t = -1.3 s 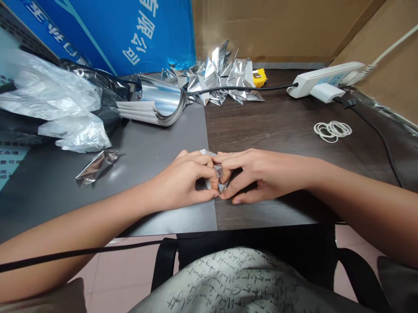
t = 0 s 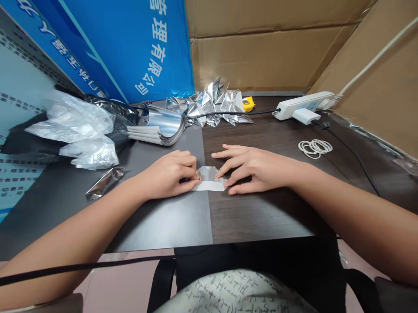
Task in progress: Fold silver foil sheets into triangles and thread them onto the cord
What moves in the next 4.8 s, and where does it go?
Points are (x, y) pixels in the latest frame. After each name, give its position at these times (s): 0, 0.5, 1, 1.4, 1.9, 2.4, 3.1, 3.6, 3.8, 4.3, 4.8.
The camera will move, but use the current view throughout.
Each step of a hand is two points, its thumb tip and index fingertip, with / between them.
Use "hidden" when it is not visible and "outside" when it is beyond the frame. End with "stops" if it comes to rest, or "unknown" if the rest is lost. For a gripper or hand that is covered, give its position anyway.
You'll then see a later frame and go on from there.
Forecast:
folded silver foil triangle: (210, 178) (210, 187) (213, 190) (213, 193) (214, 222) (207, 200) (205, 201) (204, 201) (205, 201) (205, 203) (204, 205)
left hand: (200, 181)/(196, 184) (211, 197)/(217, 175) (211, 195)/(217, 177) (212, 196)/(214, 182) (219, 227)/(225, 206) (211, 206)/(213, 190) (210, 209)/(213, 190) (208, 208)/(214, 189) (209, 209)/(214, 189) (206, 210)/(214, 190) (210, 215)/(211, 194)
right hand: (230, 193)/(226, 191) (224, 176)/(220, 177) (226, 177)/(223, 177) (228, 202)/(220, 192) (222, 234)/(236, 241) (215, 213)/(219, 217) (215, 215)/(218, 220) (212, 214)/(217, 218) (212, 214)/(217, 218) (212, 211)/(217, 216) (212, 209)/(216, 214)

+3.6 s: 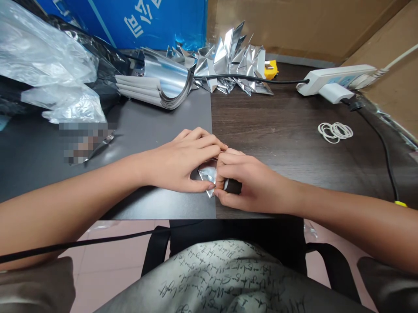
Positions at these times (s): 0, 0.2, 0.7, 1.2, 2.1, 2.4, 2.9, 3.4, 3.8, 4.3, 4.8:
folded silver foil triangle: (209, 177) (209, 176) (210, 178) (208, 180) (216, 176) (216, 172) (223, 173) (230, 191) (234, 205) (235, 199) (233, 193)
left hand: (213, 184)/(220, 165) (213, 185)/(220, 164) (209, 186)/(220, 166) (214, 190)/(217, 169) (203, 190)/(224, 166) (197, 181)/(225, 155) (200, 179)/(204, 185) (212, 220)/(207, 205) (211, 216)/(209, 222) (211, 206)/(209, 208) (211, 197)/(205, 201)
right hand: (217, 190)/(223, 194) (217, 190)/(223, 194) (217, 187)/(223, 193) (218, 185)/(222, 190) (241, 163)/(234, 171) (249, 175)/(237, 178) (257, 187)/(241, 187) (263, 222)/(250, 209) (266, 227)/(257, 227) (261, 215)/(258, 219) (260, 205)/(258, 209)

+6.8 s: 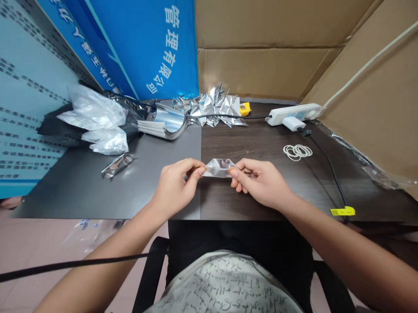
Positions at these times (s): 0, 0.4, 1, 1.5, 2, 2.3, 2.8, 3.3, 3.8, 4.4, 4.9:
folded silver foil triangle: (218, 168) (224, 122) (222, 125) (222, 126) (223, 128) (224, 128) (221, 127) (222, 124) (222, 125) (225, 127) (227, 127)
left hand: (202, 168)/(206, 172) (215, 124)/(209, 135) (224, 124)/(220, 127) (227, 119)/(223, 120) (223, 122)/(223, 119) (223, 121)/(220, 119) (221, 122)/(219, 120) (219, 118)/(217, 117) (219, 118)/(217, 119) (234, 129)/(227, 122) (233, 135)/(229, 129)
right hand: (226, 171)/(233, 181) (233, 121)/(235, 137) (228, 119)/(234, 125) (226, 114)/(229, 116) (229, 117)/(228, 118) (229, 115)/(228, 115) (230, 114)/(227, 113) (230, 116)/(227, 116) stops

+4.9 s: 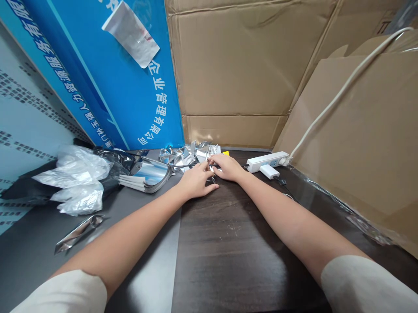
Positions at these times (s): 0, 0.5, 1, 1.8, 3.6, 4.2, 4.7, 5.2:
folded silver foil triangle: (210, 177) (212, 177) (214, 179) (213, 180) outside (238, 277) (227, 239) (208, 173)
left hand: (216, 185)/(213, 178) (211, 179)/(212, 178) (212, 180)/(212, 182) (213, 185)/(215, 186) outside outside (213, 246)/(223, 255) (204, 178)/(211, 176)

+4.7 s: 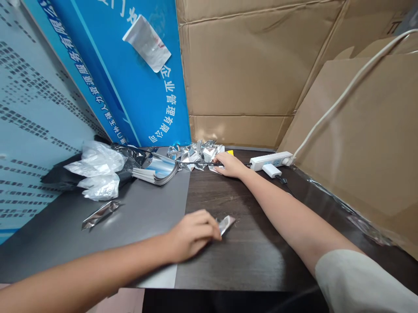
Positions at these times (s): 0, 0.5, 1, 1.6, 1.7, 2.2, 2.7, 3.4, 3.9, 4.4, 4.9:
folded silver foil triangle: (225, 226) (212, 169) (212, 171) (210, 172) (210, 174) (210, 172) (212, 171) (215, 173) (215, 170) (215, 170) hidden
folded silver foil triangle: hidden hidden hidden hidden hidden hidden hidden hidden (209, 149) (208, 151) (198, 175)
left hand: (213, 231)/(221, 239) (208, 174)/(215, 172) (207, 173)/(214, 175) (207, 176)/(214, 175) (207, 176)/(214, 175) (208, 175)/(214, 173) (209, 171)/(215, 171) (209, 172)/(215, 169) (207, 153)/(207, 146) (208, 150)/(204, 142) (199, 177)/(193, 166)
right hand: (215, 168)/(215, 165) (216, 166)/(215, 165) (214, 165)/(215, 164) (213, 166)/(216, 165) (213, 166)/(216, 165) (213, 166)/(216, 165) (216, 165)/(216, 165) (214, 168)/(211, 165) (214, 167)/(210, 164) (218, 157)/(211, 155) (207, 175)/(204, 167)

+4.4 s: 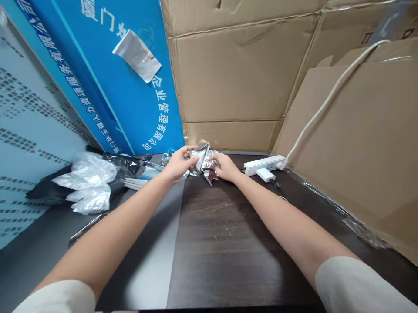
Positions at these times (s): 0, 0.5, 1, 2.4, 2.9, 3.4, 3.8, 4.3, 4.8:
folded silver foil triangle: (202, 158) (190, 184) (195, 191) (201, 191) (201, 190) (198, 180) stops
left hand: (200, 157)/(197, 149) (191, 186)/(186, 175) (195, 194)/(191, 192) (197, 192)/(193, 191) (201, 192)/(193, 196) (200, 175)/(196, 181) (205, 172)/(202, 177) (204, 171)/(201, 176) (203, 174)/(200, 180)
right hand: (212, 164)/(205, 162) (200, 183)/(197, 175) (206, 194)/(208, 193) (206, 196)/(211, 194) (207, 189)/(214, 197) (210, 172)/(208, 170) stops

